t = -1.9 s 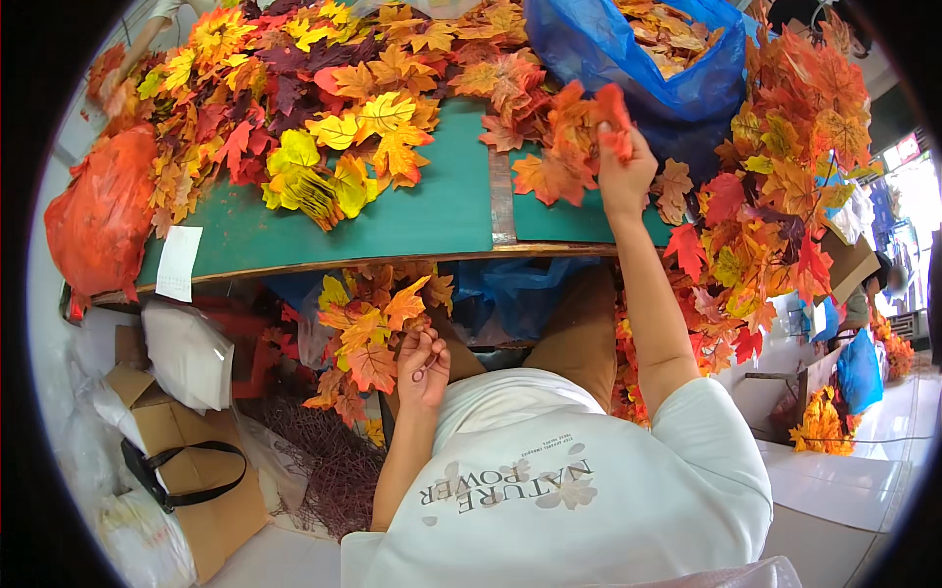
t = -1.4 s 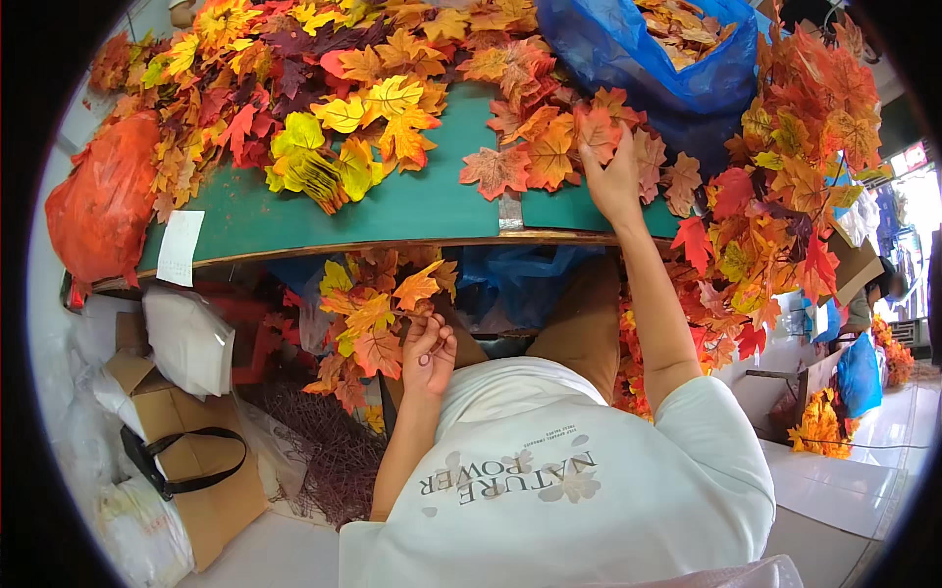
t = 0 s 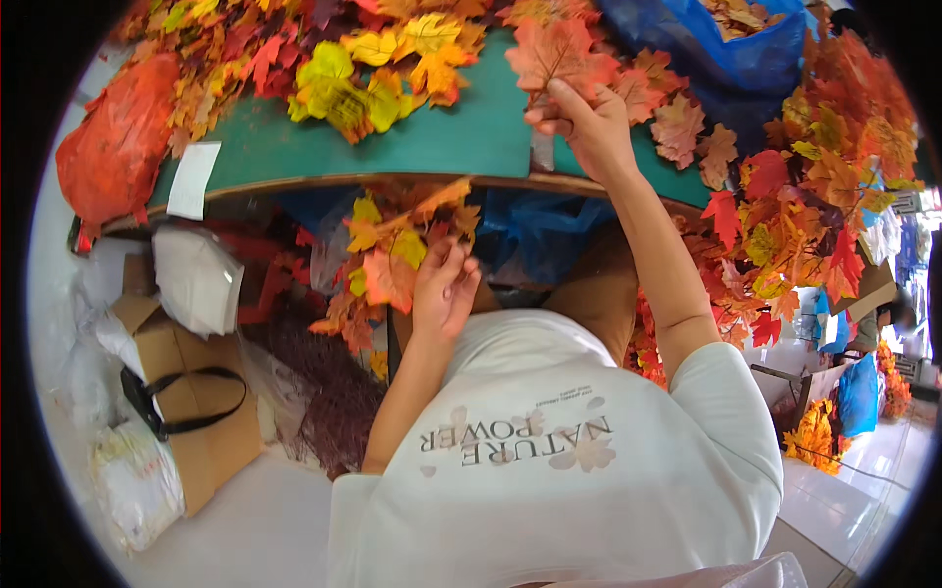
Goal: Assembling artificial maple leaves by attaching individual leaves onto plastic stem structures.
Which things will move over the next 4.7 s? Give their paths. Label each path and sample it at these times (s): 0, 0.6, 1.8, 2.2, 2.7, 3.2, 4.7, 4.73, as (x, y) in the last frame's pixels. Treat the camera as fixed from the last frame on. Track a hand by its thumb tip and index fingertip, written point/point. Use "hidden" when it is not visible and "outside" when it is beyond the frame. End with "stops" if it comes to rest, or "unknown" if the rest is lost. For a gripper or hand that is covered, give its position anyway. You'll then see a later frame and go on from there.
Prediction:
multicolored maple leaf garland: (390, 265) (390, 256) (400, 247) (399, 249) (398, 245) (427, 246) (821, 168) (833, 164)
salmon and orange maple leaf sprig: (559, 62) (504, 181) (525, 192) (527, 194) (518, 192) (522, 175) hidden hidden
left hand: (454, 248)/(453, 240) (469, 229)/(468, 219) (500, 233)/(487, 206) (501, 235)/(490, 206) (489, 226)/(481, 207) (510, 243)/(521, 220) (607, 275)/(602, 223) (606, 283)/(601, 231)
right hand: (558, 82)/(537, 90) (538, 200)/(512, 184) (513, 220)/(516, 210) (517, 220)/(517, 212) (507, 232)/(505, 222) (555, 238)/(554, 231) unknown

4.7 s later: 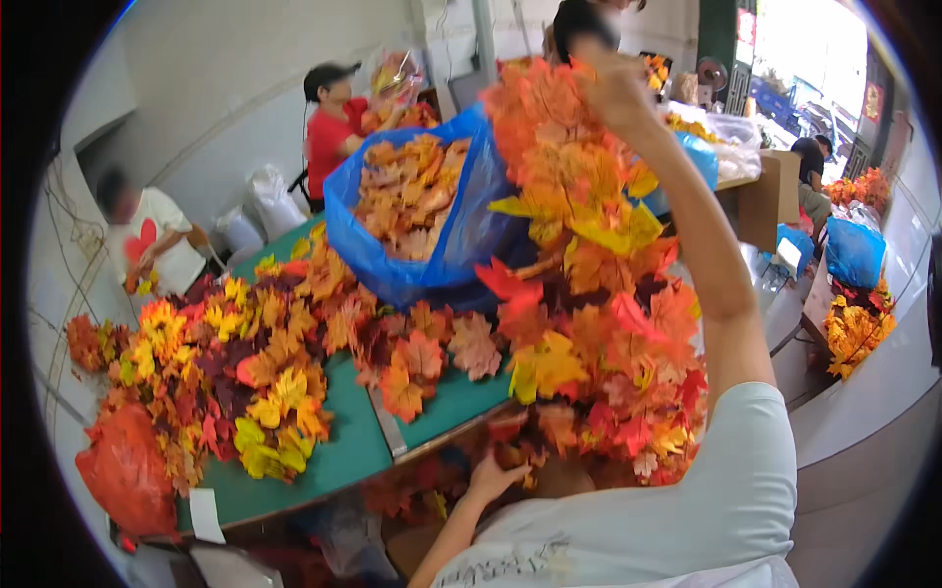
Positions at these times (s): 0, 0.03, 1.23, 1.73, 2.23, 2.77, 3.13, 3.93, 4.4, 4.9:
multicolored maple leaf garland: (577, 243) (571, 236) (596, 218) stops
left hand: (521, 466)/(491, 435) (529, 470)/(500, 437) (449, 549)/(451, 529) outside outside outside outside outside (361, 584)/(350, 568) (384, 574)/(364, 570)
right hand: (585, 83)/(575, 71) (593, 86)/(584, 72) (692, 257)/(691, 255) (596, 243)/(592, 238) (448, 325)/(444, 323) (388, 467)/(379, 468) (380, 491)/(366, 500) outside (369, 587)/(368, 586) (389, 566)/(387, 565)

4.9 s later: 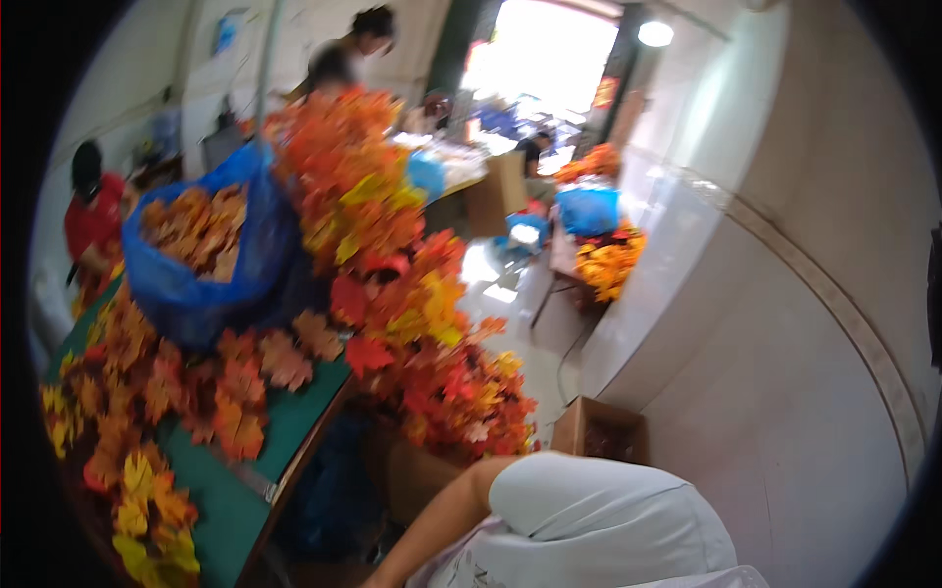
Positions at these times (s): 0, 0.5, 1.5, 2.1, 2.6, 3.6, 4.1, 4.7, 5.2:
right hand: outside (402, 343)/(400, 349) outside outside (364, 518)/(378, 520) outside outside outside outside

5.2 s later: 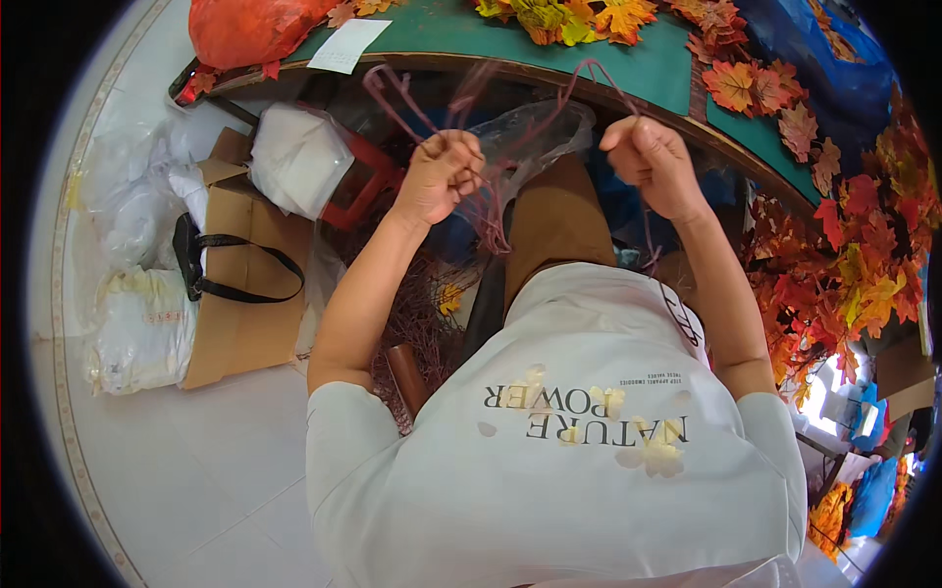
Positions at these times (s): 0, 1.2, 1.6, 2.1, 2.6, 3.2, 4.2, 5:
brown branched plastic stem: (530, 129) (623, 240) (655, 250) (689, 253) (667, 270) (654, 146) (688, 214) (669, 195)
left hand: (472, 150)/(483, 150) (237, 296)/(247, 306) (349, 271)/(339, 245) (654, 256)/(640, 259) (298, 287)/(294, 283) (647, 176)/(649, 129) (417, 210)/(427, 190) (643, 196)/(651, 190)
right hand: (642, 127)/(599, 152) (833, 240)/(824, 252) (817, 229)/(810, 243) (834, 243)/(815, 258) (906, 302)/(909, 296) (701, 180)/(678, 122) (778, 264)/(776, 247) (726, 153)/(723, 135)

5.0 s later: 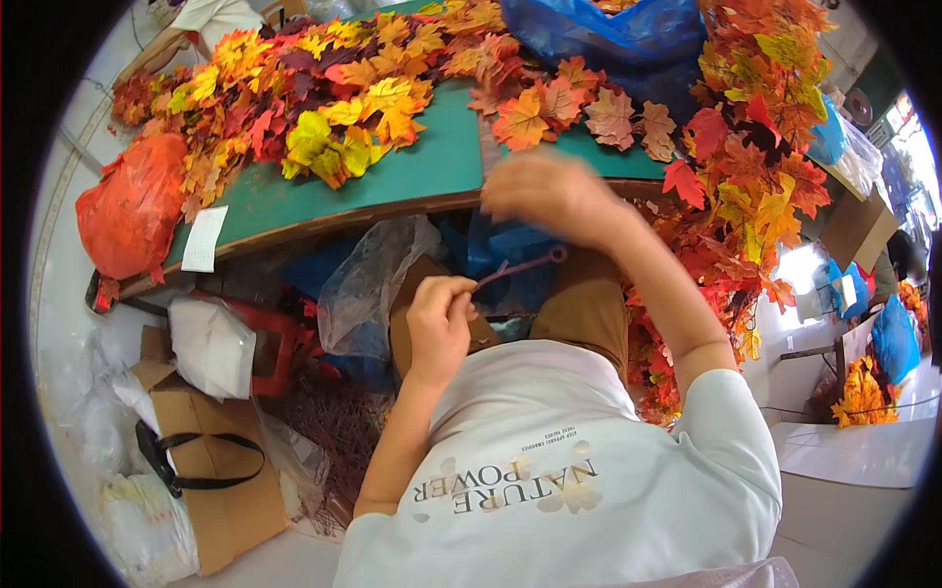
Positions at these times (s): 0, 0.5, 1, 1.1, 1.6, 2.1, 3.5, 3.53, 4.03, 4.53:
brown branched plastic stem: (493, 276) (432, 252) (434, 255) (433, 257) (425, 254) (425, 252) (425, 256) (424, 257) (428, 255) (403, 253)
orange red-edged maple leaf sprig: (521, 121) (521, 121) (529, 101) (532, 87) (515, 58) (506, 68) (487, 146) (492, 148) (532, 68) (474, 50)
left hand: (469, 291)/(473, 282) (441, 274)/(446, 267) (445, 282)/(448, 274) (445, 282)/(447, 275) (441, 280)/(443, 273) (437, 279)/(440, 271) (437, 282)/(439, 274) (437, 282)/(439, 274) (440, 283)/(443, 273) (428, 279)/(428, 263)
right hand: (524, 209)/(510, 196) (570, 122)/(569, 118) (570, 92)/(559, 81) (573, 85)/(562, 74) (543, 70)/(547, 64) (535, 50)/(535, 48) (514, 125)/(509, 114) (517, 119)/(509, 109) (530, 64)/(526, 55) (507, 19)/(520, 18)

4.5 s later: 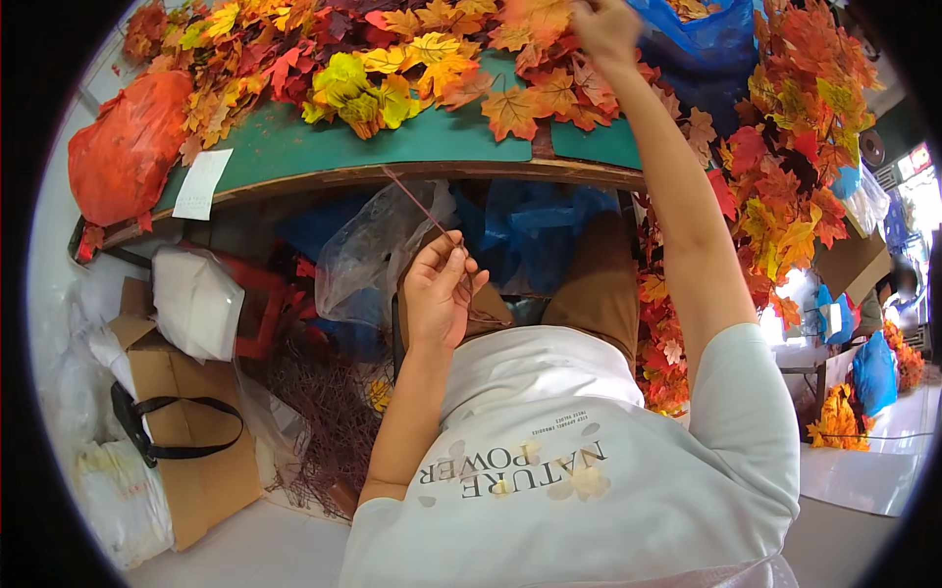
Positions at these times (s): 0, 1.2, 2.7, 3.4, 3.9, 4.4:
brown branched plastic stem: (434, 220) (481, 238) (476, 222) (389, 233) (400, 225) (399, 224)
orange red-edged maple leaf sprig: (534, 21) (520, 206) (499, 216) (372, 219) (386, 236) (382, 235)
stack of yellow-green maple leaves: (356, 98) (356, 98) (356, 98) (356, 98) (356, 98) (384, 90)
left hand: (460, 252)/(460, 234) (487, 262)/(472, 242) (475, 258)/(470, 248) (439, 261)/(443, 254) (433, 250)/(433, 235) (427, 246)/(431, 237)
right hand: outside (506, 225)/(504, 218) (488, 246)/(489, 232) (487, 138)/(491, 141) (385, 61)/(389, 61) (441, 74)/(424, 67)

